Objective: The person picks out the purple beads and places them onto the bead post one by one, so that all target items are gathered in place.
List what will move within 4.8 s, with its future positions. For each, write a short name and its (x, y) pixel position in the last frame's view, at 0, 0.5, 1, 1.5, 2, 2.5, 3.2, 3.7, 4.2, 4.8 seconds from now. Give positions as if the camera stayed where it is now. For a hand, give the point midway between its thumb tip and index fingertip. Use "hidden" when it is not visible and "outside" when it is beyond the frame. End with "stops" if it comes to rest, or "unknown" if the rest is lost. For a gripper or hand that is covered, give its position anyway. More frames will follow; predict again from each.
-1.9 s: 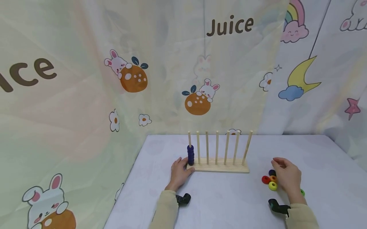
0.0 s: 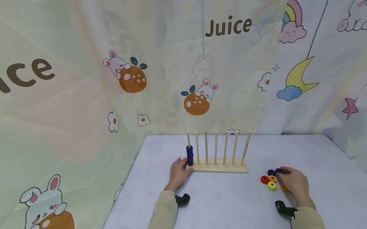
purple bead: (279, 171) (280, 167) (272, 161) (262, 160) (252, 162) (245, 163) (231, 165) (222, 170) (217, 171) (213, 162)
right hand: (283, 173) (285, 168) (277, 161) (264, 161) (254, 163) (246, 163) (231, 166) (223, 171) (218, 173) (213, 163)

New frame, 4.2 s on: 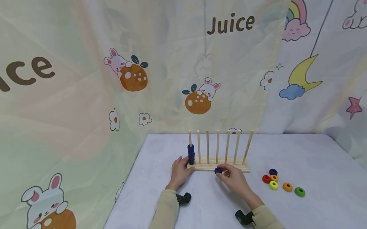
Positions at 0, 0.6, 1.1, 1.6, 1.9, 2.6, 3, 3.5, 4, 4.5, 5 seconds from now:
purple bead: (218, 170) (215, 161) (211, 155) (207, 152) (204, 149) (198, 136) (195, 133) (191, 131) stops
right hand: (219, 172) (215, 162) (211, 157) (207, 153) (204, 150) (198, 137) (196, 134) (191, 131) stops

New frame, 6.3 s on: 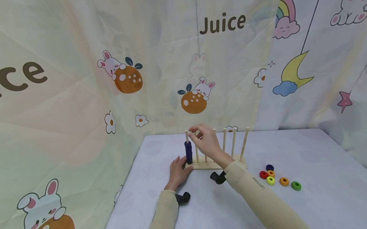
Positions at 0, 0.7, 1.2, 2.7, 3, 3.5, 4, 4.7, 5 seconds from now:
right hand: (190, 134) (204, 146) (215, 155) (249, 154) (254, 156) (264, 159) (274, 159) (279, 166) (278, 167)

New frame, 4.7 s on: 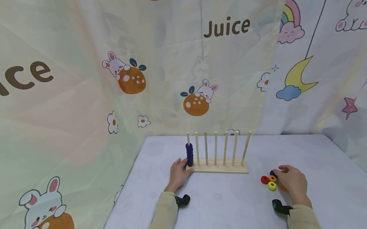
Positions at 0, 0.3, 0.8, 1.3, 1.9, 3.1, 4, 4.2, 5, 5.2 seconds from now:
purple bead: (273, 173) (273, 173) (272, 172) (273, 171) (274, 168) (272, 162) (262, 159) (258, 159) (238, 162) (233, 164)
right hand: (281, 172) (280, 173) (276, 173) (276, 173) (278, 169) (274, 163) (263, 161) (259, 161) (238, 163) (234, 165)

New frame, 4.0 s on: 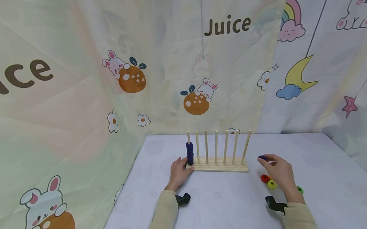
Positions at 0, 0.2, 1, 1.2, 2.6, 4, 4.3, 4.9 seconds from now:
purple bead: (262, 158) (258, 158) (239, 161) (234, 163) (216, 172) (207, 169) (208, 165) (203, 153)
right hand: (263, 159) (259, 160) (238, 162) (234, 163) (216, 173) (207, 170) (208, 166) (203, 154)

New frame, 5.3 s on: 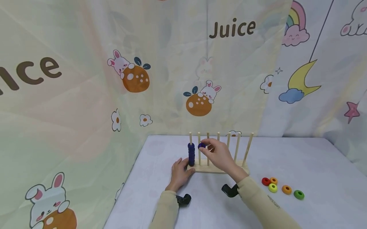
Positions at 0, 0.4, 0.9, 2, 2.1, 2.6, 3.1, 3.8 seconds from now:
purple bead: (202, 146) (198, 139) (195, 134) (190, 131) (191, 131) (190, 135) (191, 141) (191, 141)
right hand: (202, 146) (198, 140) (195, 134) (190, 131) (190, 131) (191, 134) (192, 134) (200, 136)

